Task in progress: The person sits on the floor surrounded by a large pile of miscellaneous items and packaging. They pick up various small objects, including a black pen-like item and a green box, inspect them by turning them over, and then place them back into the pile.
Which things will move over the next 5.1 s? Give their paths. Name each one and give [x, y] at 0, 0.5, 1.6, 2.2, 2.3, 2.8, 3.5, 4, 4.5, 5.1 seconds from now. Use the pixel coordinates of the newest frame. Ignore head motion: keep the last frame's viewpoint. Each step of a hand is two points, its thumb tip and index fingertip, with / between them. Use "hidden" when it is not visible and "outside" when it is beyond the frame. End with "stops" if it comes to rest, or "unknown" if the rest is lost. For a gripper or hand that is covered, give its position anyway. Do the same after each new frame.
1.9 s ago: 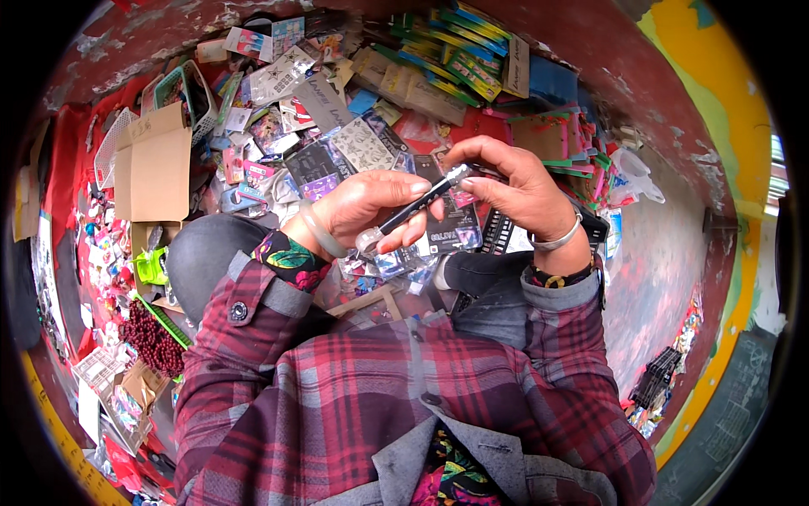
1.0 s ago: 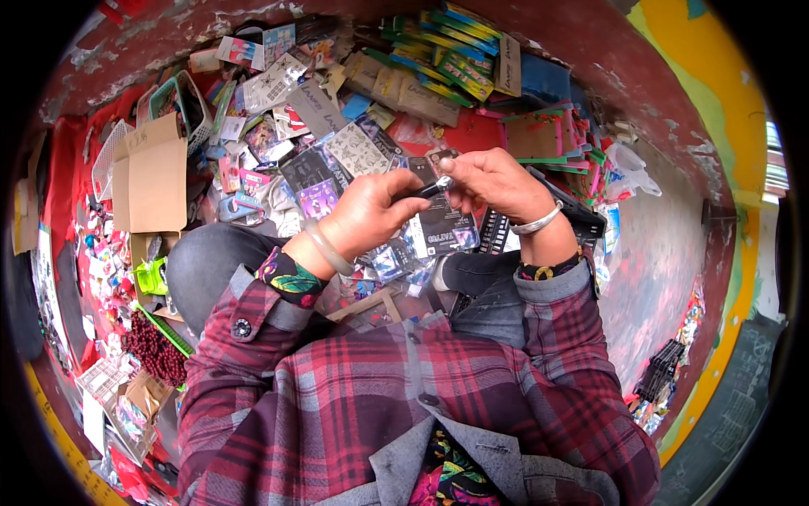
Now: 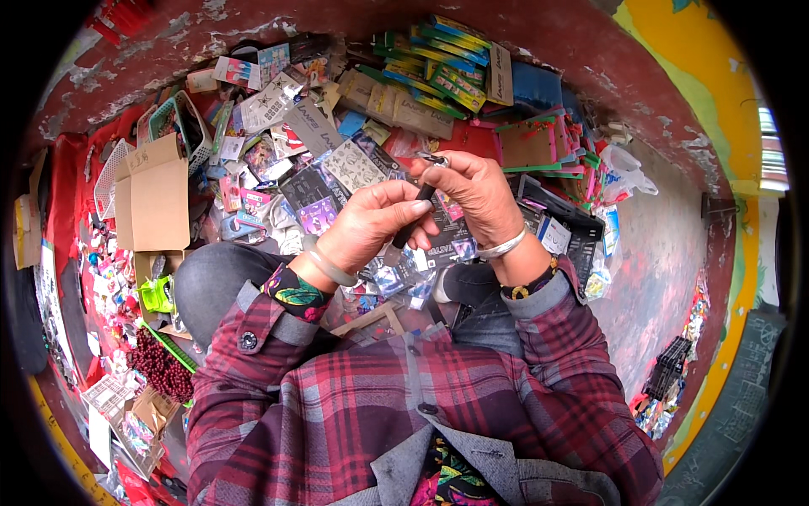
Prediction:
black-strap wristwatch: [422, 196] [419, 194] [401, 194] [404, 189] [409, 188] [418, 181] [447, 149] stops
left hand: [418, 201]/[430, 207] [416, 194]/[429, 206] [370, 150]/[393, 183] [359, 143]/[387, 165] [348, 140]/[380, 161] [338, 144]/[371, 160] [343, 148]/[374, 164] stops
right hand: [432, 174]/[418, 169] [440, 168]/[419, 171] [410, 211]/[412, 191] [411, 190]/[396, 202] [414, 186]/[399, 199] [421, 175]/[403, 185] [461, 149]/[423, 151] [468, 149]/[427, 151] [473, 149]/[437, 150] [466, 147]/[429, 150]

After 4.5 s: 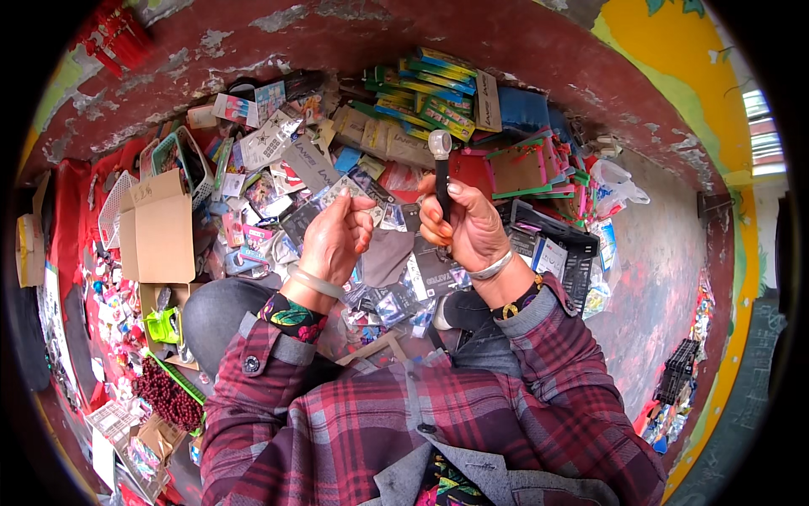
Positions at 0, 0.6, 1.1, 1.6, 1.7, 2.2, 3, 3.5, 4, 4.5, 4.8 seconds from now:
black-strap wristwatch: [442, 182] [438, 182] [395, 211] [357, 238] [353, 243] [359, 288] [367, 264] hidden hidden hidden hidden
right hand: [457, 184]/[425, 187] [452, 182]/[418, 187] [399, 222]/[382, 222] [361, 247]/[370, 269] [353, 251]/[364, 269] [356, 277]/[358, 299] [371, 286]/[382, 294] [500, 142]/[492, 158] [444, 216]/[446, 213] [370, 203]/[385, 186] [362, 210]/[378, 193]

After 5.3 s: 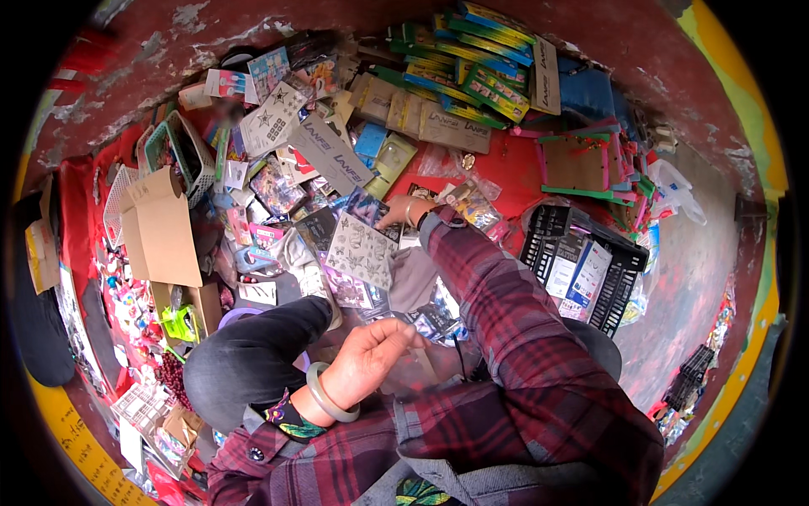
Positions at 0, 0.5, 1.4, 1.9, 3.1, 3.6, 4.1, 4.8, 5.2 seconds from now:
green earphone box: [392, 161] [386, 159] [400, 161] [464, 353] [426, 457] [424, 430] [428, 403] [432, 362] [413, 351]
left hand: [408, 331]/[421, 344] [402, 327]/[416, 340] [402, 318]/[411, 339] [325, 261]/[338, 244] [336, 285]/[301, 253] [345, 294]/[286, 247] [345, 285]/[303, 240] [313, 273]/[344, 256] [360, 318]/[379, 296]
right hand: [379, 224]/[387, 209] [393, 160]/[396, 163] [429, 159]/[425, 149] [512, 247]/[494, 219] [550, 304]/[520, 214] [555, 285]/[521, 203] [555, 271]/[525, 190] [540, 203]/[517, 219] [476, 210]/[462, 226]

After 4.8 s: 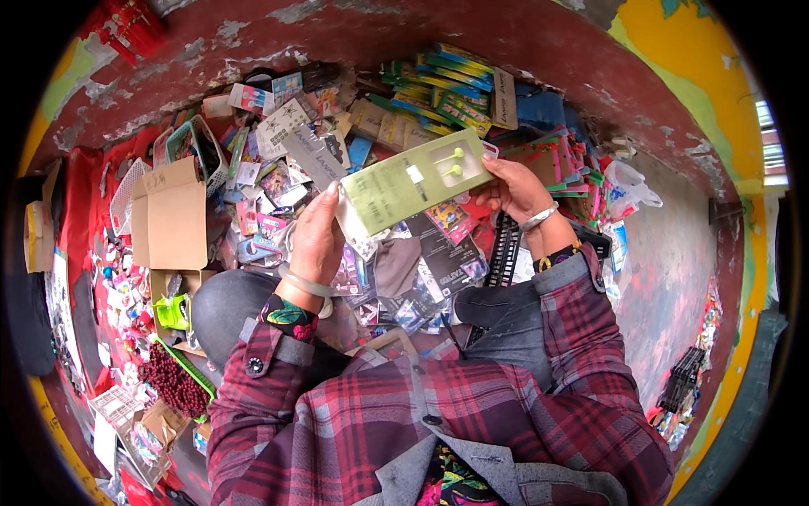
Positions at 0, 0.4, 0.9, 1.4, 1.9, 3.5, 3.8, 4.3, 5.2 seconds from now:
green earphone box: [415, 181] [408, 203] [419, 207] [427, 202] [413, 221] hidden hidden hidden hidden
long gray LAMEI box: [313, 157] [313, 157] [313, 157] [313, 157] [313, 157] [313, 157] [306, 152] [282, 180] [389, 208]
white barcode package: hidden hidden hidden hidden hidden hidden hidden [318, 190] [358, 268]
left hand: [333, 188]/[354, 184] [367, 198]/[379, 193] [389, 212]/[395, 204] [389, 217]/[396, 204] [380, 243]/[366, 229] [372, 264]/[391, 254] [349, 255]/[364, 228] [362, 262]/[377, 233] [425, 334]/[420, 330]
right hand: [485, 157]/[473, 175] [446, 187]/[436, 202] [439, 192]/[431, 206] [459, 169]/[448, 175] [453, 192]/[449, 192] [366, 164]/[372, 160] [330, 173]/[347, 164] [313, 202]/[315, 190] [421, 229]/[410, 218]

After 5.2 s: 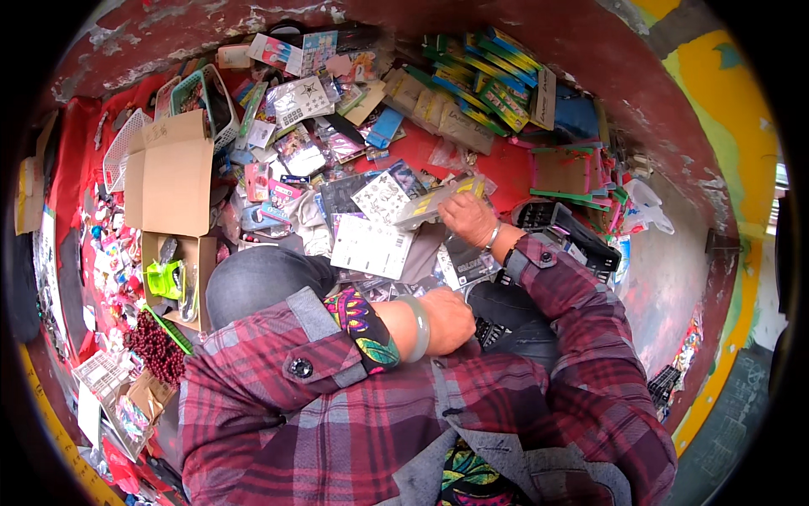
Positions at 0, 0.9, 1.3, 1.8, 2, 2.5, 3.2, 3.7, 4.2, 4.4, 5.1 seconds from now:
long gray LAMEI box: [439, 202] [564, 96] [549, 94] stops
small blue box: [386, 128] [386, 128] [386, 128] [386, 128] [388, 125] [383, 121] [437, 171] [488, 159] [456, 194] [443, 207] [400, 254]
pink pack of colored paper strips: hidden hidden [343, 141] [343, 141] [343, 141] [347, 140] [387, 173] [438, 128] [399, 185] stops
cartoon sticker sheet: hidden hidden hidden hidden hidden hidden hidden hidden [439, 207] [416, 226] [416, 225]
left hand: [453, 337]/[447, 331] [455, 331]/[449, 324] [445, 323]/[443, 312] [417, 296]/[419, 273] [415, 293]/[418, 267] [423, 292]/[430, 266] [445, 317]/[444, 305] [437, 310]/[437, 302] [433, 317]/[433, 307] [432, 326]/[432, 315] [430, 329]/[427, 317]
right hand: [451, 220]/[442, 207] [549, 121]/[555, 119] [433, 125]/[433, 129] [402, 126]/[405, 131] [384, 122]/[385, 126] [371, 127]/[374, 126] [426, 179]/[425, 172] [474, 162]/[477, 155] [420, 256]/[414, 245] [430, 265]/[427, 263] [434, 233]/[443, 212]

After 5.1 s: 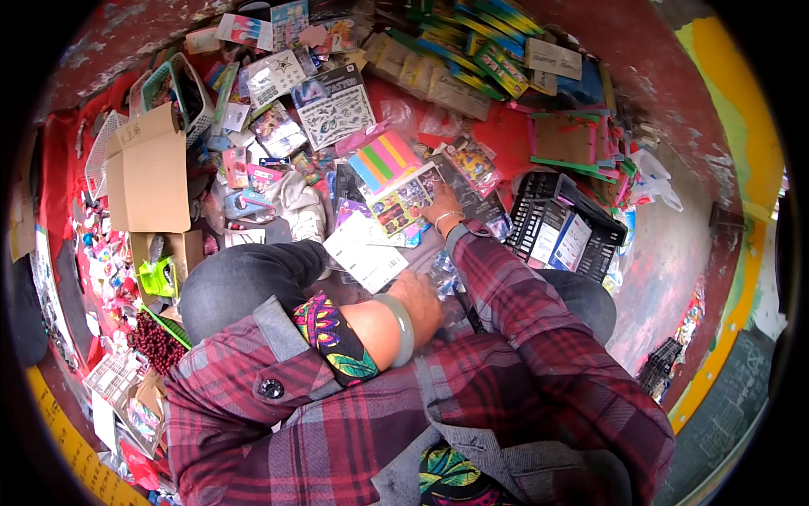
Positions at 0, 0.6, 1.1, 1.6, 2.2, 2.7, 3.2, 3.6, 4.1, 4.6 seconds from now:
cartoon sticker sheet: [407, 200] [397, 175] [463, 139] [463, 158] [463, 158] [463, 158] [463, 158] [463, 158] hidden hidden
tattoo sheet with black header: [332, 106] [332, 106] [332, 106] [332, 106] [332, 106] [332, 106] [324, 124] [384, 214] [366, 204] [366, 204]
left hand: [422, 321]/[419, 307] [423, 319]/[420, 305] [421, 321]/[420, 306] [421, 316]/[419, 303] [421, 314]/[420, 301] [424, 311]/[420, 293] [405, 295]/[405, 265] [418, 309]/[418, 284] [411, 294]/[412, 264] [384, 276]/[389, 241]
right hand: [428, 207]/[436, 183] [421, 187]/[420, 179] [477, 150]/[475, 146] [428, 178]/[434, 159] [455, 161]/[459, 158] [442, 117]/[440, 116] [355, 132]/[361, 130] [425, 212]/[434, 211] [371, 97]/[379, 97] [333, 70]/[336, 74]

